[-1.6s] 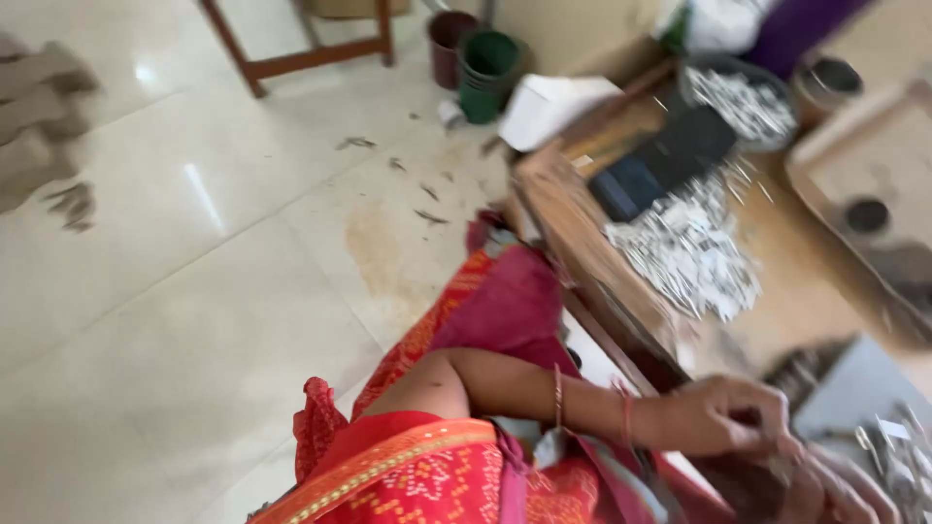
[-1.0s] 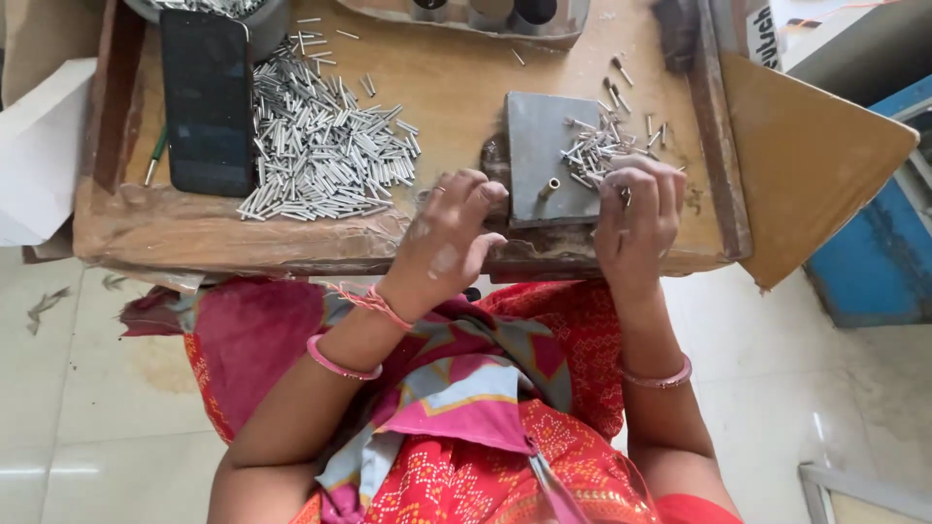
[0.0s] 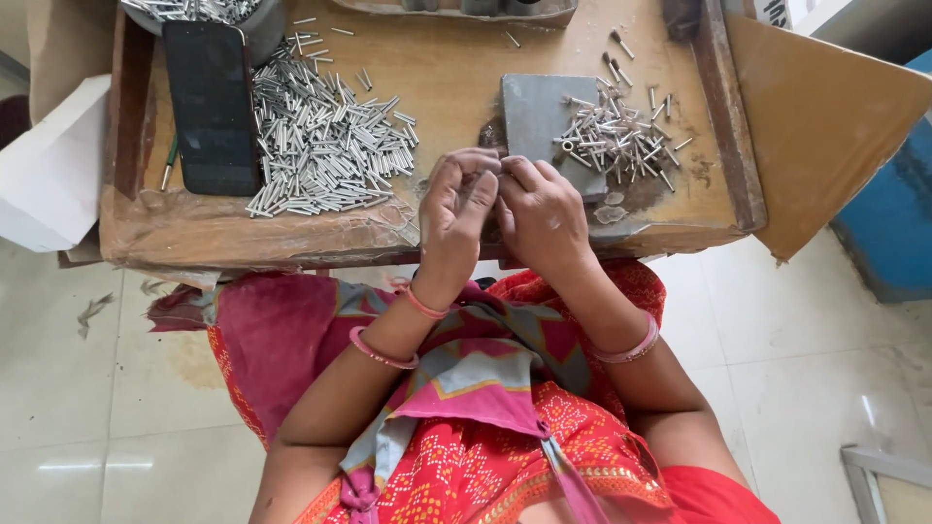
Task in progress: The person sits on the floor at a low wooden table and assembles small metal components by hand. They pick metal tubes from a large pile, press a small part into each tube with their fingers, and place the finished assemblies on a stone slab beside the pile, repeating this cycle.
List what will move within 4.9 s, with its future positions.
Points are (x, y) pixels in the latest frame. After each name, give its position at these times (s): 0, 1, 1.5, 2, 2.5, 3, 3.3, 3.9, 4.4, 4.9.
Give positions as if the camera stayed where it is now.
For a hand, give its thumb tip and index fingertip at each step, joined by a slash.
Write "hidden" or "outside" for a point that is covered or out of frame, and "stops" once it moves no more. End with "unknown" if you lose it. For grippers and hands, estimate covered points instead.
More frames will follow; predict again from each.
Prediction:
tuft of brown bristles: hidden (506, 231) (515, 232) (525, 254) (530, 246) (540, 236) (543, 233) (552, 238) (544, 258) (554, 254)
left hand: (469, 175)/(485, 151) (487, 189)/(492, 173) (478, 211)/(497, 169) (519, 252)/(523, 246) (504, 247)/(505, 242) (417, 190)/(429, 174) (433, 196)/(443, 185) (542, 245)/(548, 229) (532, 273)/(551, 250) (537, 264)/(539, 254)
right hand: (500, 196)/(495, 178) (513, 238)/(513, 225) (526, 235)/(527, 226) (525, 272)/(524, 262) (538, 255)/(544, 244) (540, 233)/(552, 227) (542, 233)/(549, 227) (567, 234)/(559, 240) (563, 263)/(555, 250) (568, 266)/(570, 260)

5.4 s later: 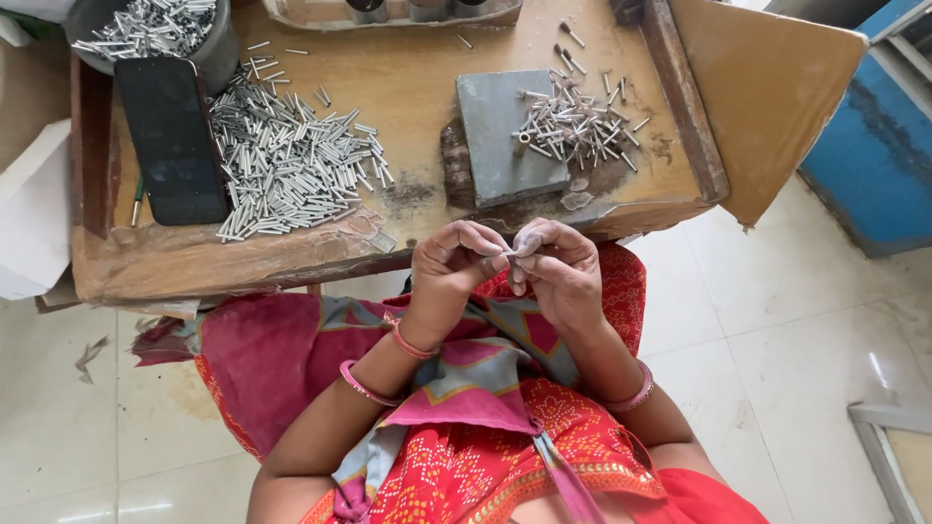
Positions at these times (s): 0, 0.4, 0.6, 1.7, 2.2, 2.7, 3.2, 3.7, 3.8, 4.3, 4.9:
small silver metal tube: (507, 253) (508, 256) (508, 258) (509, 267) (509, 270) (514, 273) (505, 257) hidden hidden hidden hidden
left hand: (502, 262)/(492, 257) (504, 262)/(494, 258) (504, 263)/(494, 259) (499, 262)/(494, 267) (503, 270)/(491, 269) (509, 270)/(498, 284) (506, 263)/(492, 263) (477, 240)/(444, 186) (480, 244)/(442, 182) (441, 205)/(428, 159) (443, 191)/(441, 179)
right hand: (529, 255)/(529, 250) (528, 257)/(529, 252) (527, 258)/(528, 253) (516, 271)/(525, 251) (514, 269)/(522, 262) (518, 272)/(525, 268) (498, 264)/(505, 259) (527, 166)/(530, 164) (530, 154)/(537, 141) (454, 188)/(449, 176) (456, 187)/(455, 180)

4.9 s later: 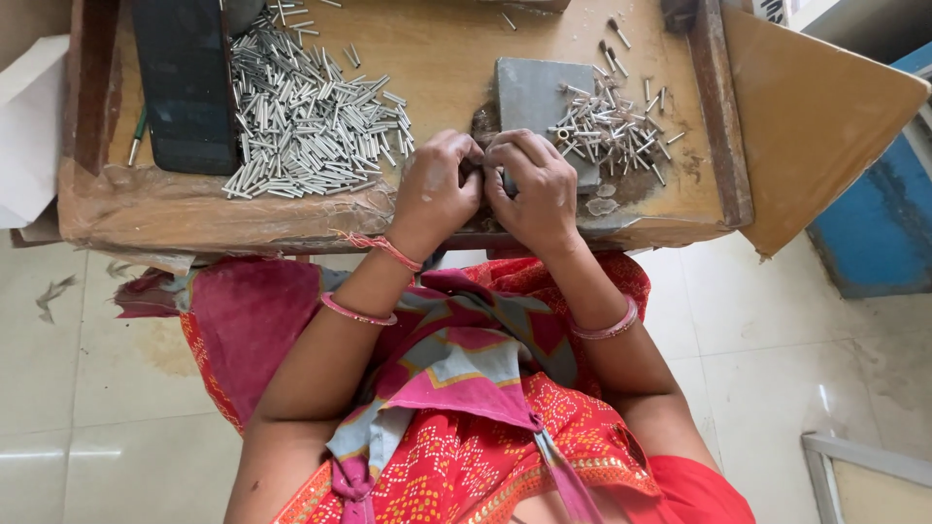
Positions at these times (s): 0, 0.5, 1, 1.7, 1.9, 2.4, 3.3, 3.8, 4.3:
tuft of brown bristles: (482, 163) (521, 213) (519, 250) (524, 242) (523, 240) (528, 247) (532, 247) stops
left hand: (476, 173)/(476, 160) (499, 232)/(522, 193) (506, 246)/(519, 240) (524, 245)/(517, 244) (521, 240)/(517, 243) (526, 247)/(521, 246) stops
right hand: (493, 172)/(494, 164) (542, 215)/(539, 211) (532, 267)/(522, 247) (530, 256)/(538, 238) (525, 254)/(536, 237) (531, 255)/(538, 247) (537, 255)/(544, 250) stops

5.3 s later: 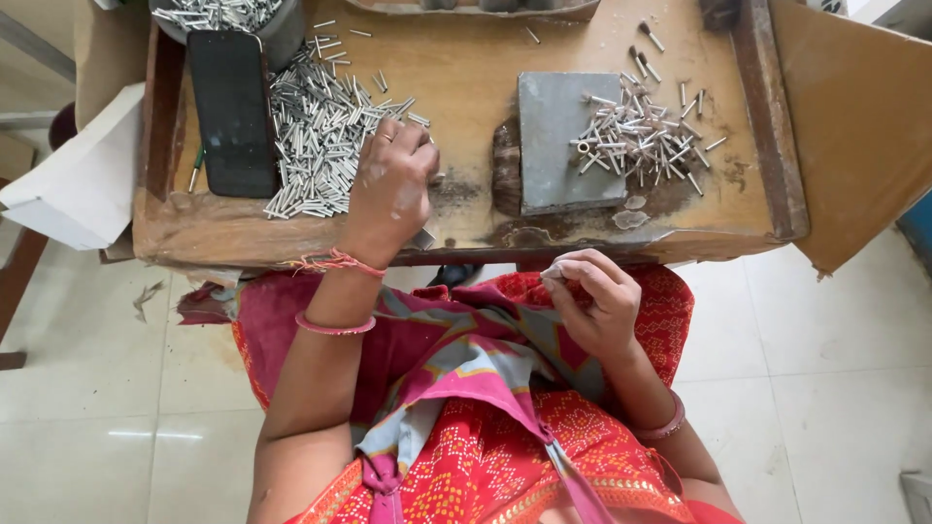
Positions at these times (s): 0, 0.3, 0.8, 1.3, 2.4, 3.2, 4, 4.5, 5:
small silver metal tube: hidden hidden (571, 258) hidden (561, 276) (559, 284) (563, 294) (549, 279) (553, 272)
tuft of brown bristles: (548, 275) (541, 269) (574, 251) (562, 282) (568, 277) hidden hidden hidden hidden
left hand: (420, 182)/(431, 175) (485, 239)/(504, 221) (553, 258)/(563, 244) (550, 292)/(566, 266) (555, 284)/(545, 279) (551, 286)/(541, 281) (559, 295)/(545, 299) (547, 284)/(528, 279) (553, 277)/(536, 276)
right hand: (547, 277)/(556, 271) (542, 270)/(552, 264) (583, 254)/(575, 257) (581, 289)/(570, 268) (576, 281)/(581, 275) (571, 291)/(573, 275) (565, 295)/(572, 288) (557, 282)/(559, 274) (560, 272)/(563, 265)

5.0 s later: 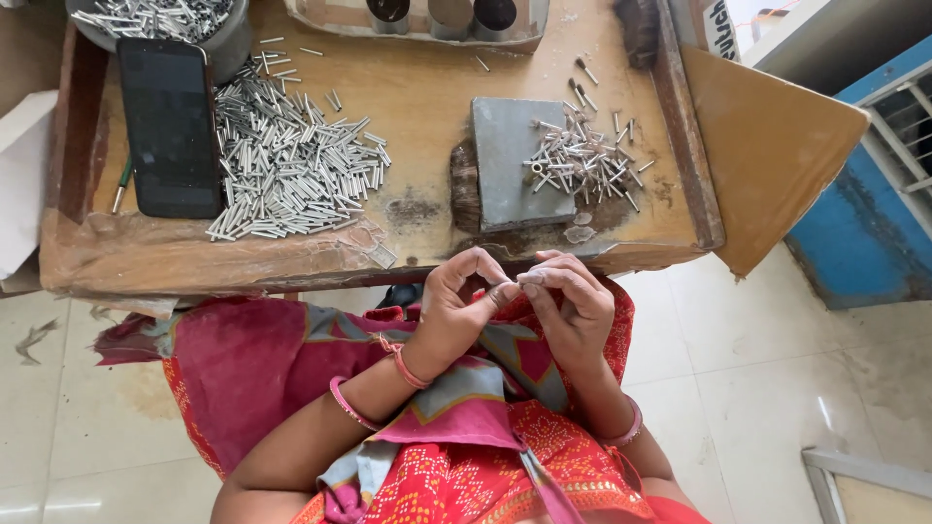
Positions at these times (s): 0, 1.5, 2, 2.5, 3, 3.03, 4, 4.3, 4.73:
small silver metal tube: (517, 284) (525, 280) (517, 275) (517, 282) (449, 242) (443, 235) (572, 168) hidden hidden
left hand: (516, 289)/(500, 289) (526, 289)/(515, 289) (518, 278)/(508, 286) (507, 283)/(499, 292) (461, 249)/(451, 255) (453, 241)/(443, 249) (467, 229)/(464, 203) (456, 225)/(463, 205) (448, 230)/(446, 174)
right hand: (524, 284)/(527, 278) (534, 282)/(544, 281) (527, 325)/(571, 253) (513, 316)/(527, 270) (558, 266)/(557, 256) (534, 264)/(534, 255) (576, 180)/(576, 174) (580, 171)/(590, 160) (470, 204)/(464, 186)

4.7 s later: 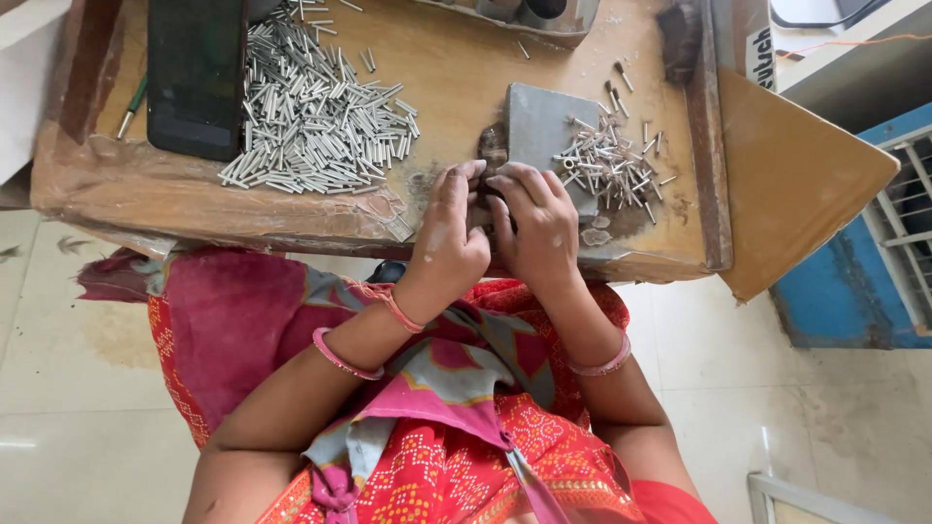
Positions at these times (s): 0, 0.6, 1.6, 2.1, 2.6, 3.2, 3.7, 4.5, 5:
tuft of brown bristles: hidden (484, 182) (521, 259) (515, 260) (514, 254) (511, 259) (513, 266) (525, 267) (547, 271)
left hand: (468, 222)/(476, 164) (473, 191)/(478, 172) (517, 273)/(531, 248) (504, 260)/(509, 257) (506, 264)/(507, 257) (503, 272)/(508, 261) (500, 277)/(509, 264) (512, 271)/(518, 263) (546, 264)/(544, 270)
right hand: (497, 198)/(494, 179) (492, 191)/(493, 183) (536, 259)/(531, 254) (522, 266)/(517, 259) (524, 267)/(519, 260) (520, 276)/(516, 271) (516, 284)/(510, 283) (522, 290)/(519, 276) (553, 273)/(564, 271)

